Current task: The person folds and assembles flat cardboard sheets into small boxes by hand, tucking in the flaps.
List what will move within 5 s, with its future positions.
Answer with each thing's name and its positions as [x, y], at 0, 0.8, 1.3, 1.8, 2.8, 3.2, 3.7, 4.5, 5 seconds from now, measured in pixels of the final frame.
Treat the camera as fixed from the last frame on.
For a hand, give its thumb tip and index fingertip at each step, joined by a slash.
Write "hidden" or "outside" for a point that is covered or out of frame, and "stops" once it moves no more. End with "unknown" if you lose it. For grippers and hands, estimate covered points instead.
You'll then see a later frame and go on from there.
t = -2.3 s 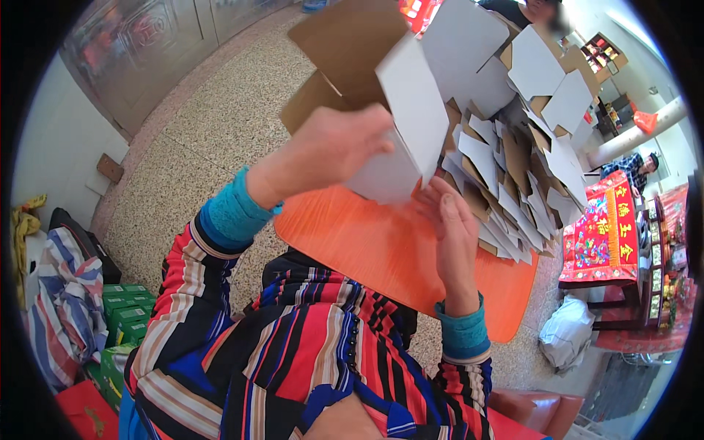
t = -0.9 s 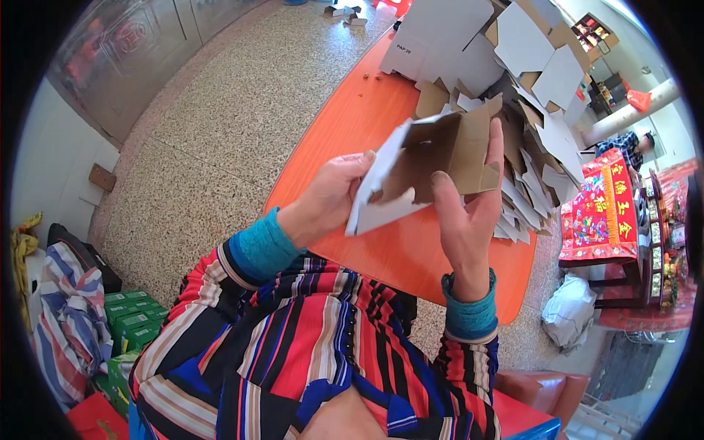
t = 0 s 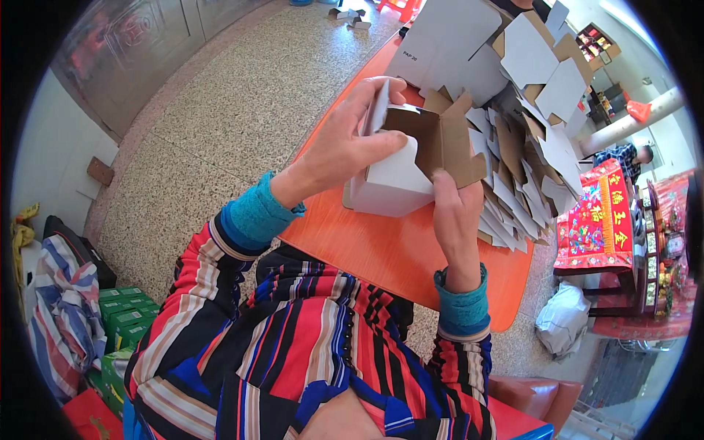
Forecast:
white cardboard box with brown interior: [409, 154] [394, 148] [394, 144] [399, 139] [403, 141] [402, 145] [398, 145] [394, 147] [391, 159]
left hand: [392, 141]/[402, 81] [387, 129]/[408, 75] [372, 129]/[373, 77] [368, 135]/[373, 80] [361, 124]/[373, 85] [368, 154]/[382, 101] [366, 136]/[361, 98] [387, 140]/[385, 108] [381, 155]/[397, 123]
right hand: [441, 175]/[456, 128] [447, 166]/[475, 122] [463, 166]/[455, 148] [457, 137]/[460, 109] [447, 138]/[451, 104] [453, 137]/[454, 102] [448, 131]/[440, 105] [427, 147]/[431, 122] [433, 147]/[429, 132]

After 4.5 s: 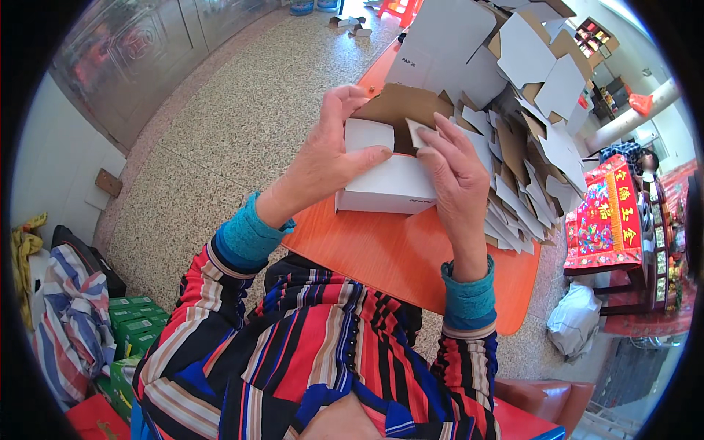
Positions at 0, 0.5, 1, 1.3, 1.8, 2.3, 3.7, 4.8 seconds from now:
white cardboard box with brown interior: [394, 154] [391, 166] [398, 173] [394, 170] [363, 118] [393, 160] [366, 131] [384, 166]
left hand: [386, 148]/[383, 116] [381, 163]/[395, 130] [387, 193]/[407, 134] [374, 191]/[398, 131] [304, 106]/[314, 99] [339, 156]/[357, 152] [353, 192]/[320, 128] [352, 215]/[329, 141]
right hand: [426, 153]/[430, 127] [432, 153]/[428, 137] [433, 151]/[421, 133] [443, 151]/[418, 131] [431, 154]/[412, 126] [394, 173]/[407, 144] [422, 153]/[398, 139] [414, 162]/[399, 152]

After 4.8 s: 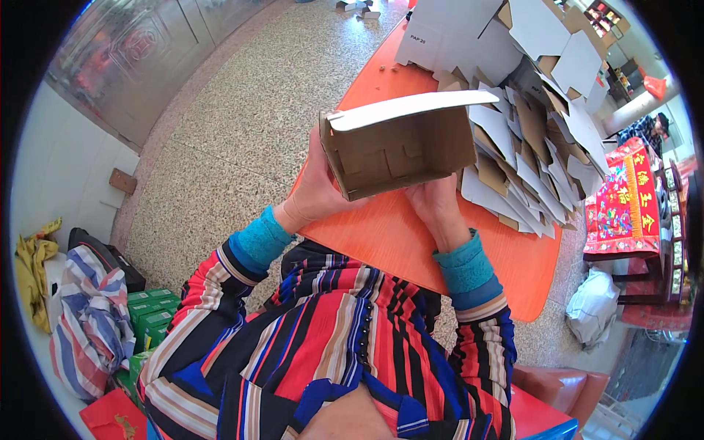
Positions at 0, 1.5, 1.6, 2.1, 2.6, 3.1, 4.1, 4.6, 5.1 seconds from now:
white cardboard box with brown interior: [398, 145] [395, 133] [395, 134] [396, 133] [392, 132] [375, 118] [390, 126] [338, 80] [392, 113]
right hand: [429, 140]/[413, 130] [408, 154]/[401, 133] [408, 154]/[402, 131] [410, 154]/[407, 130] [411, 152]/[402, 134] [411, 147]/[398, 130] [406, 153]/[394, 134] [450, 132]/[418, 117] [395, 160]/[424, 117]

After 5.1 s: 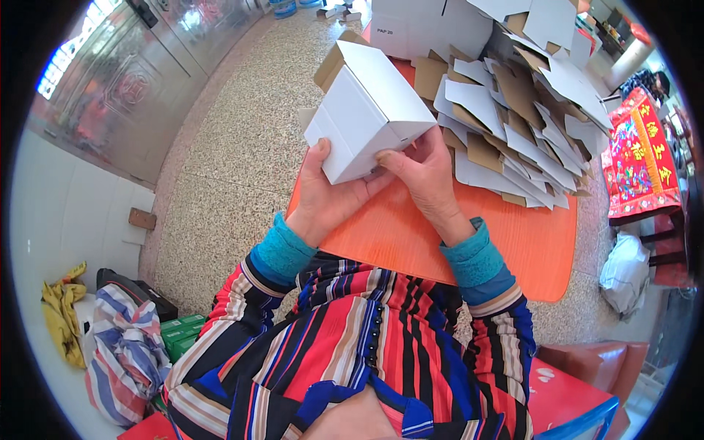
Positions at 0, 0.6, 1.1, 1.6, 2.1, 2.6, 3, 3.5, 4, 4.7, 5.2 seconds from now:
white cardboard box with brown interior: [368, 112] [370, 113] [367, 111] [342, 110] [341, 106] [334, 104] [338, 105] [364, 129] [364, 118] [393, 139] [401, 139]
left hand: [329, 140]/[357, 124] [338, 141]/[361, 124] [332, 137]/[361, 122] [325, 137]/[346, 123] [350, 156]/[353, 124] [341, 160]/[344, 123] [345, 161]/[345, 125] [358, 199]/[338, 152] [365, 191]/[341, 142] [348, 161]/[325, 116] [325, 137]/[346, 129]
right hand: [379, 159]/[403, 109] [380, 156]/[400, 115] [377, 158]/[394, 116] [382, 153]/[405, 119] [386, 151]/[390, 133] [386, 148]/[385, 138] [387, 150]/[383, 137] [436, 118]/[399, 120] [426, 123]/[406, 113] [413, 150]/[401, 137] [414, 154]/[402, 143]

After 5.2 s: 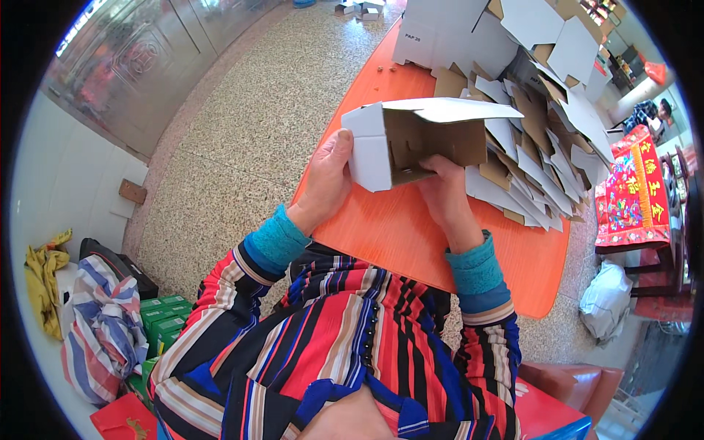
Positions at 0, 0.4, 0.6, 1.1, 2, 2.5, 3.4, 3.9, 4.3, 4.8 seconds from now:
white cardboard box with brown interior: [416, 143] [420, 132] [426, 137] [423, 129] [399, 134] [398, 175] [569, 334] [498, 315] [505, 299] [590, 210]
left hand: [343, 130]/[363, 126] [348, 129]/[370, 124] [358, 138]/[375, 128] [346, 136]/[371, 113] [331, 145]/[351, 128] [326, 152]/[338, 141] [455, 247]/[467, 244] [446, 250]/[456, 247] [444, 257]/[454, 256] [451, 261]/[459, 259]
right hand: [426, 159]/[414, 147] [445, 144]/[425, 131] [453, 139]/[428, 129] [457, 140]/[443, 125] [421, 151]/[422, 121] [450, 199]/[462, 155] [558, 345]/[561, 332] [486, 318]/[480, 312] [479, 306]/[471, 300] [568, 243]/[561, 240]

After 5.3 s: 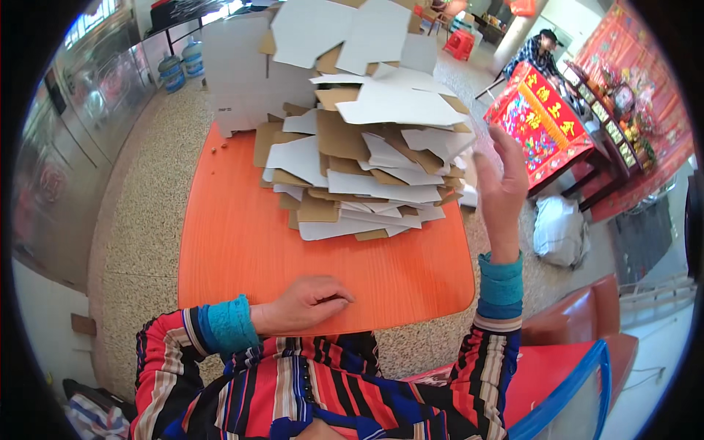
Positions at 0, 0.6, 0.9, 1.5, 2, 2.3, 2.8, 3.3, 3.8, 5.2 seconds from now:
white and brown cardboard box blank: [341, 35] [343, 23] [355, 24] [244, 206] [224, 226] [230, 223] [236, 208] [224, 186] [243, 213] [203, 181]
left hand: [340, 302]/[348, 300] [349, 302]/[357, 300] [349, 299]/[357, 297] [153, 226]/[168, 192] [168, 267]/[170, 227] [173, 253]/[178, 217] [173, 234]/[179, 196] [208, 239]/[204, 224] [181, 203]/[198, 204] [166, 215]/[137, 175]
right hand: [481, 157]/[493, 129] [420, 50]/[416, 42] [410, 31]/[408, 34] [311, 178]/[305, 174] [219, 216]/[190, 167] [231, 220]/[216, 178] [240, 260]/[247, 225] [223, 202]/[218, 171] [251, 198]/[241, 151] [179, 171]/[181, 122]

